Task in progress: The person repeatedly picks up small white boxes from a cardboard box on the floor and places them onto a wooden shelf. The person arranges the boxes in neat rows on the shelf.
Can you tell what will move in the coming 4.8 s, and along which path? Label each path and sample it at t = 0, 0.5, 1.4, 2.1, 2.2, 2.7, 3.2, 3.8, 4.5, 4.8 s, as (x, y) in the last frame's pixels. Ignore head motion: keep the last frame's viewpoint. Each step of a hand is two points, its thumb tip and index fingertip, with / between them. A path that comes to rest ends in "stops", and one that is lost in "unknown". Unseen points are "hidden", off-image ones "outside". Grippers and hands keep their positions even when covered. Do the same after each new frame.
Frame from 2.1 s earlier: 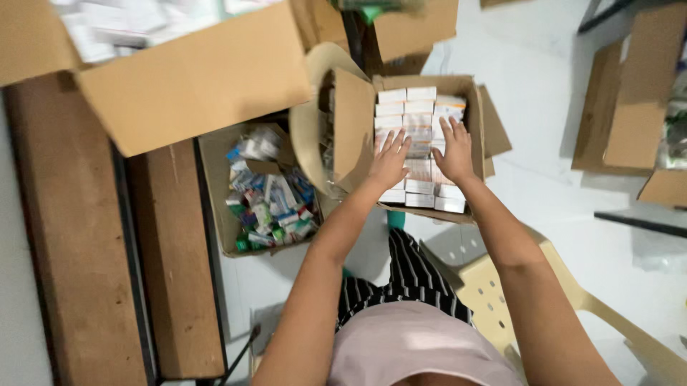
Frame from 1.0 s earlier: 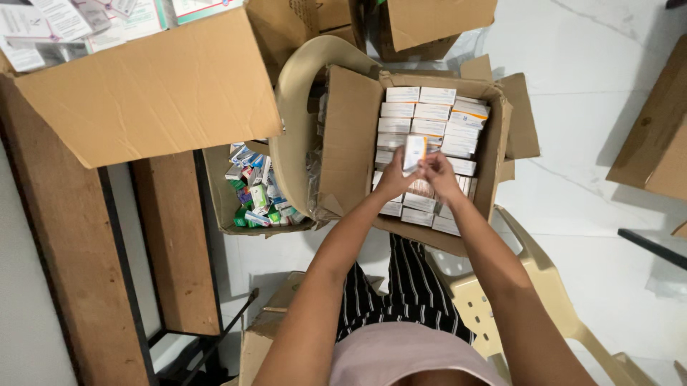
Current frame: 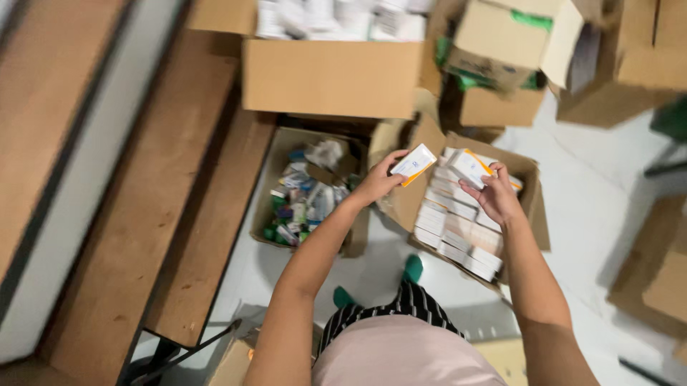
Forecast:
small white box with orange stripe: (413, 164) (219, 202) outside outside outside outside outside stops
small white box with orange stripe: (470, 168) (263, 201) outside outside outside outside outside stops
left hand: (404, 180)/(407, 154) (227, 207)/(213, 179) outside outside outside outside (98, 221)/(78, 200) (395, 183)/(409, 164) (426, 210)/(428, 207) (423, 221)/(430, 207)
right hand: (482, 179)/(490, 168) (282, 187)/(273, 171) (20, 234)/outside outside outside outside (109, 212)/(73, 195) (439, 192)/(448, 171) (430, 221)/(435, 205) (433, 218)/(438, 209)

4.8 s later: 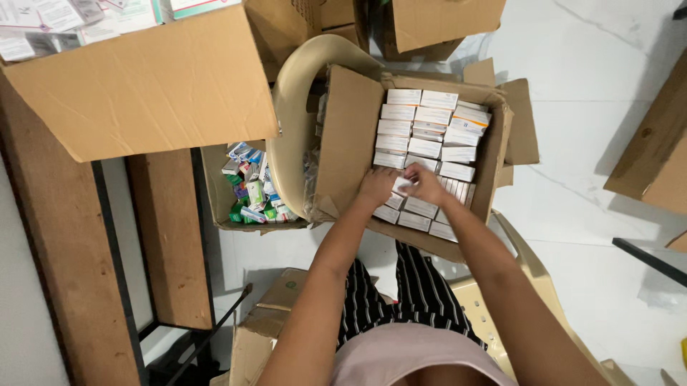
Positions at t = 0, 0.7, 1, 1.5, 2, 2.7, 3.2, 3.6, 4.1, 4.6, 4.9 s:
small white box with orange stripe: (401, 187) (410, 152) (369, 167) outside outside outside outside outside outside outside outside
small white box with orange stripe: (420, 207) (405, 191) (411, 160) (105, 299) outside outside outside outside outside outside outside
left hand: (390, 193)/(395, 174) (406, 161)/(399, 145) (372, 174)/(362, 148) (80, 314)/outside outside outside outside outside outside outside outside
right hand: (400, 189)/(405, 175) (402, 200)/(413, 181) (415, 170)/(414, 156) (137, 296)/(122, 233) outside outside outside outside outside outside outside

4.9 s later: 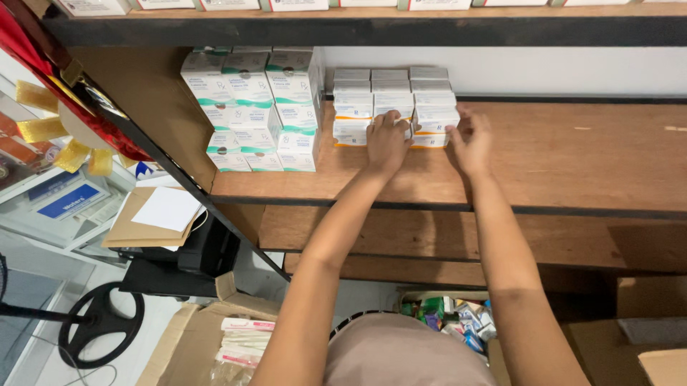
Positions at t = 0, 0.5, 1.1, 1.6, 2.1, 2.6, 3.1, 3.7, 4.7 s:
small white box with orange stripe: (393, 109) (374, 121) hidden hidden hidden hidden hidden hidden hidden
small white box with orange stripe: (435, 121) (408, 112) stops
small white box with orange stripe: hidden hidden hidden outside outside outside outside (440, 283) (344, 157)
small white box with orange stripe: hidden hidden hidden outside outside outside outside (494, 316) (386, 154)
left hand: (411, 142)/(409, 126) (500, 190)/(514, 169) outside outside outside outside outside (441, 286)/(439, 249) (337, 165)/(338, 140)
right hand: (449, 128)/(459, 110) (530, 192)/(546, 177) outside outside outside outside outside (509, 340)/(513, 314) (387, 163)/(386, 143)

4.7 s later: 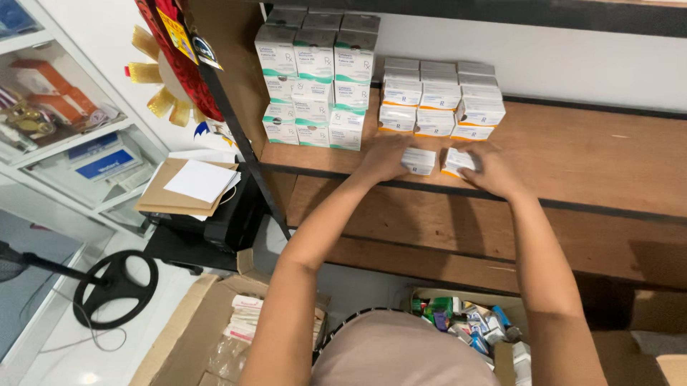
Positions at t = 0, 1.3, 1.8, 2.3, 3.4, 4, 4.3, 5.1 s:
small white box with orange stripe: (416, 161) (410, 106) (412, 104) (414, 103) hidden hidden hidden hidden
small white box with orange stripe: (460, 163) (448, 107) (453, 108) (453, 108) hidden hidden hidden hidden
left hand: (406, 168)/(411, 143) (408, 105)/(408, 98) (428, 120)/(438, 100) (429, 120)/(440, 99) outside/(681, 378) outside outside outside
right hand: (462, 172)/(464, 152) (450, 114)/(447, 99) (498, 111)/(506, 101) (491, 118)/(500, 105) outside outside outside outside

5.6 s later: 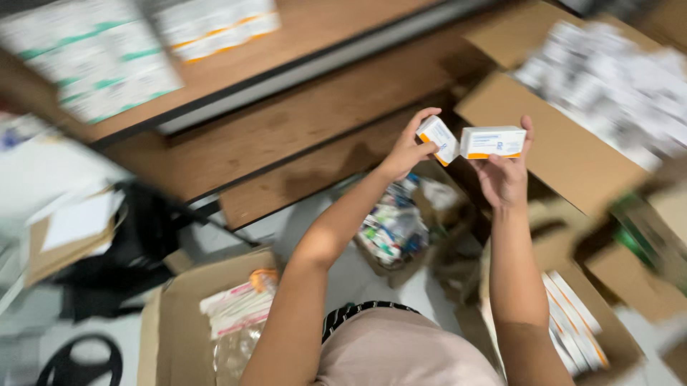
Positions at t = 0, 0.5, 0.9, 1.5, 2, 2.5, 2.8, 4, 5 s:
small white box with orange stripe: (438, 140) (290, 100) (237, 77) (221, 66) (222, 66) (222, 67) (221, 69) (209, 57) (209, 57)
small white box with orange stripe: (493, 143) (333, 98) (282, 62) (247, 51) (246, 50) stops
left hand: (438, 147)/(437, 111) (284, 103)/(264, 94) (231, 81)/(211, 68) (212, 67)/(211, 58) (213, 69)/(210, 57) (220, 68)/(209, 48) (220, 67)/(212, 53) (369, 90)/(369, 61) (496, 253)/(499, 254)
right hand: (492, 156)/(522, 120) (338, 110)/(354, 93) (290, 68)/(291, 47) (258, 52)/(251, 36) (254, 51)/(246, 34) (293, 8)/(293, 4) (287, 20)/(284, 21) (384, 84)/(389, 62) (521, 278)/(533, 271)

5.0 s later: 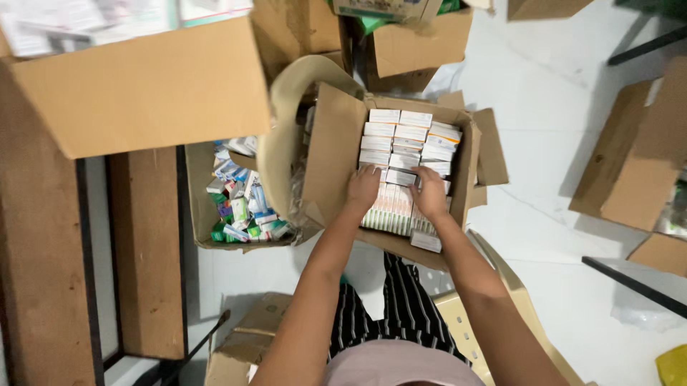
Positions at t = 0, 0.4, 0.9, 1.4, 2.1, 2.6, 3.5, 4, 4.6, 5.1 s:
small white box with orange stripe: (374, 158) (369, 173) (376, 166) (195, 264) outside outside outside outside outside hidden
small white box with orange stripe: (401, 177) (397, 180) (418, 159) (251, 249) outside outside outside outside outside hidden
left hand: (375, 178)/(377, 173) (375, 182)/(377, 172) (376, 171)/(365, 147) (200, 278)/(150, 253) outside outside outside outside outside (20, 294)/outside
right hand: (412, 187)/(414, 170) (403, 190)/(403, 175) (421, 174)/(438, 136) (260, 267)/(276, 210) outside outside outside outside outside (81, 282)/(15, 254)

